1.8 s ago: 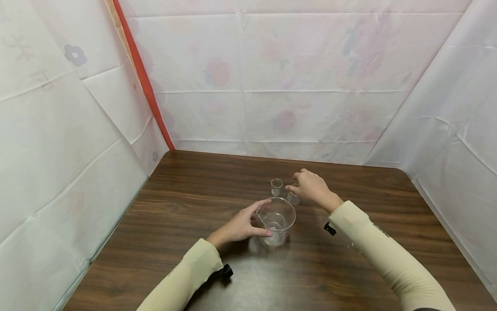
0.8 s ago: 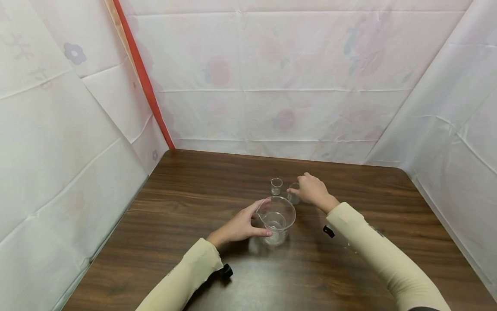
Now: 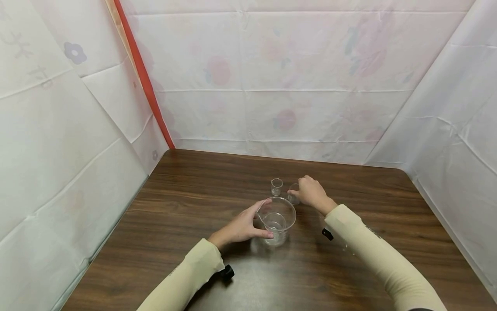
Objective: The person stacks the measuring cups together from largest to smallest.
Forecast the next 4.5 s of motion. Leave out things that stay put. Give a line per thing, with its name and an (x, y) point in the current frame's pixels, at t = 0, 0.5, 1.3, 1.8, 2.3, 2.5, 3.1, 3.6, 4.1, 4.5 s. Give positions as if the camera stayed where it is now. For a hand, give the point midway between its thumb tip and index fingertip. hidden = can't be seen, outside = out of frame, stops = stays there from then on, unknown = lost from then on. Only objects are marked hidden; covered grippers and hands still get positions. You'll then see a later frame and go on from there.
medium clear glass beaker: (295, 194) (295, 194) (295, 194) (295, 193) (296, 190) (296, 190) (295, 188) (295, 186) (294, 184) (295, 182)
right hand: (288, 189) (287, 188) (287, 190) (287, 189) (287, 186) (287, 186) (286, 184) (287, 182) (286, 180) (286, 178)

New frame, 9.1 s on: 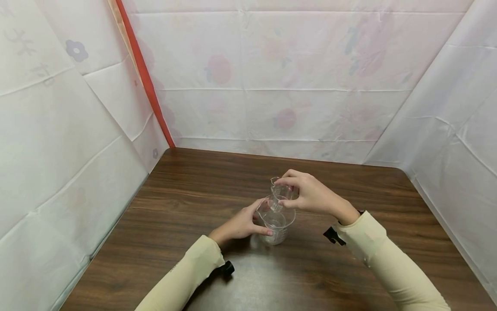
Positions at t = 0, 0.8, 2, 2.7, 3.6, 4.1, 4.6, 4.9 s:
medium clear glass beaker: (280, 198) (277, 206) (275, 215) (274, 218) (273, 222) stops
right hand: (271, 195) (269, 202) (265, 212) (264, 213) (263, 219) stops

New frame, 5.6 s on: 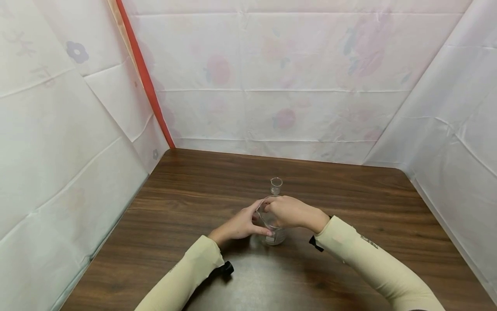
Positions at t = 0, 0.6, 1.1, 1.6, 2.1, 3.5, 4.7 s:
right hand: (260, 221) (258, 220) (258, 216) (259, 208) (260, 206) (265, 192) (268, 186)

